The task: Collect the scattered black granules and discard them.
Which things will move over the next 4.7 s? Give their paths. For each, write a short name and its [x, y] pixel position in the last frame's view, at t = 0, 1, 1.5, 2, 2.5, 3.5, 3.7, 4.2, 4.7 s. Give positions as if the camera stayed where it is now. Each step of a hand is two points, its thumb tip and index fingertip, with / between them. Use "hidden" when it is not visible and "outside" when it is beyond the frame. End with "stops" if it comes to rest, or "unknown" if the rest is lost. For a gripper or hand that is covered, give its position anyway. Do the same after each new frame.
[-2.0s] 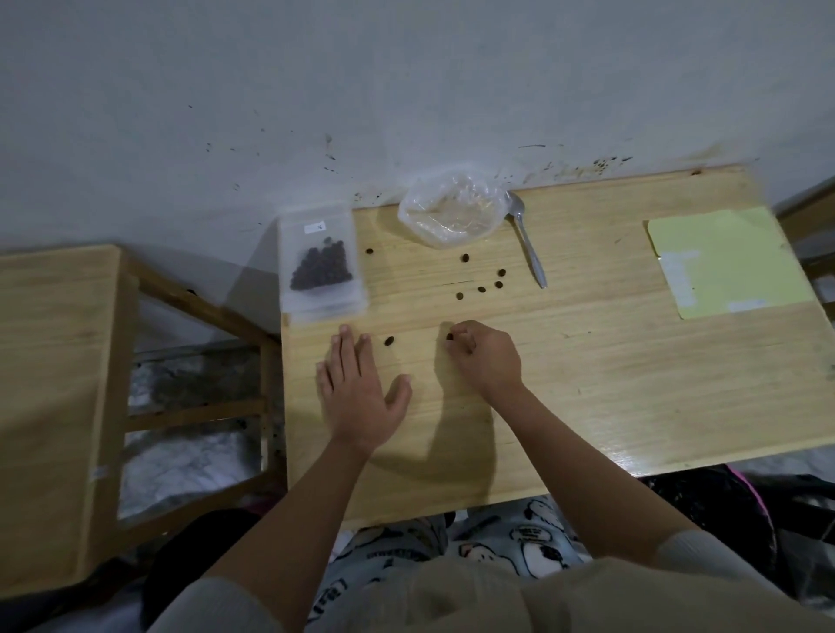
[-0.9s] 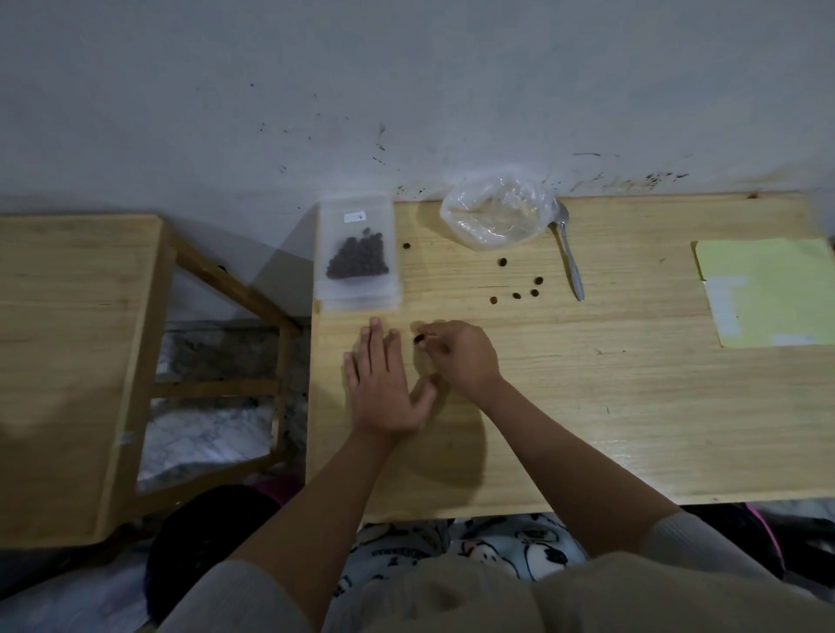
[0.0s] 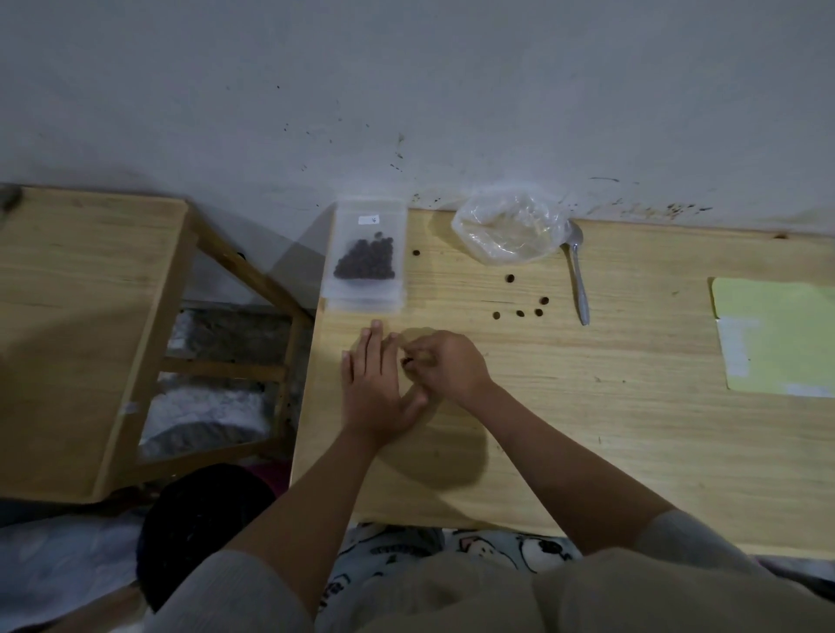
left hand: [426, 385]/[392, 342] [426, 384]/[392, 339] [428, 389]/[392, 340] [428, 385]/[394, 340] [426, 384]/[392, 340] [425, 385]/[394, 340] [426, 385]/[393, 339] [425, 384]/[393, 339] [433, 382]/[423, 351]
right hand: [407, 363]/[403, 343] [429, 286]/[436, 296] [421, 249]/[418, 252] [467, 308]/[459, 311] [490, 317]/[493, 309] [550, 321]/[539, 333] [544, 315]/[544, 343] [521, 313]/[520, 308] [567, 315]/[560, 337]

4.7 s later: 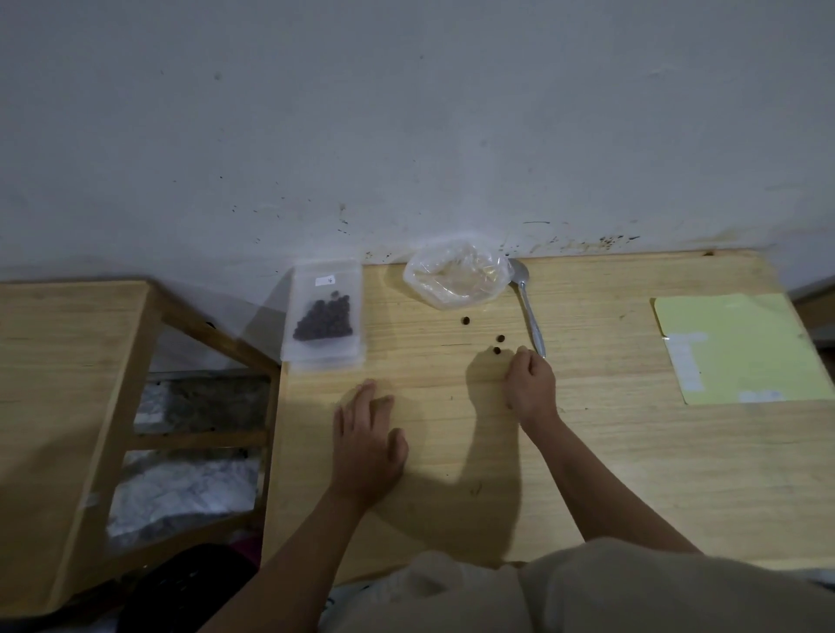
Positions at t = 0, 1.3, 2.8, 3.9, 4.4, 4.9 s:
black granule: [497, 350] [519, 353] hidden hidden hidden hidden
left hand: [400, 434]/[389, 403] [471, 391]/[454, 353] [471, 391]/[454, 354] [473, 390]/[451, 356] [464, 375]/[447, 343] [438, 284]/[425, 261]
right hand: [521, 351]/[516, 374] [498, 346]/[501, 349] [500, 337]/[500, 337] [464, 323]/[468, 323] [500, 335]/[495, 335] [490, 326]/[489, 329]

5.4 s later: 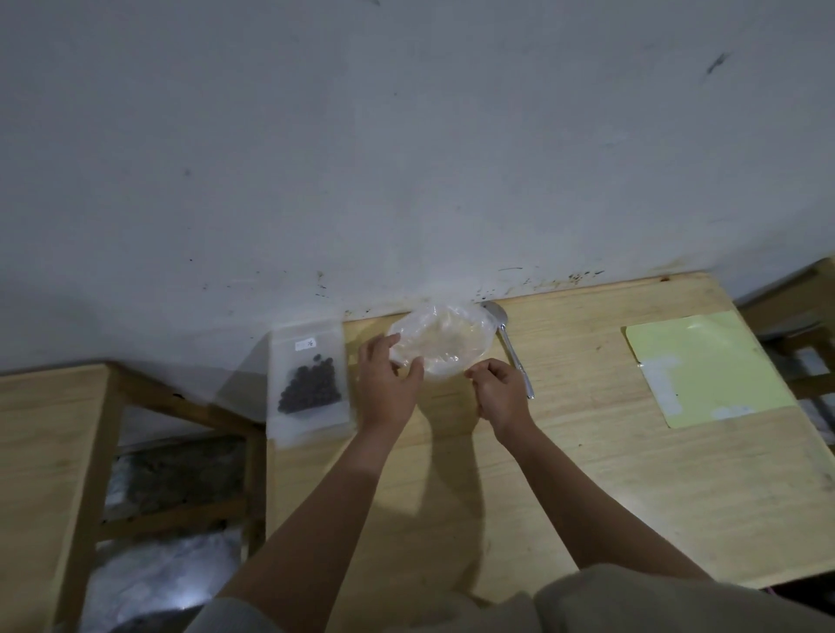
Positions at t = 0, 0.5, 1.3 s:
clear plastic bag: [442, 339] [470, 376] outside
left hand: [419, 358]/[401, 337] [455, 403]/[431, 377] outside
right hand: [474, 371]/[467, 378] [545, 413]/[531, 415] outside

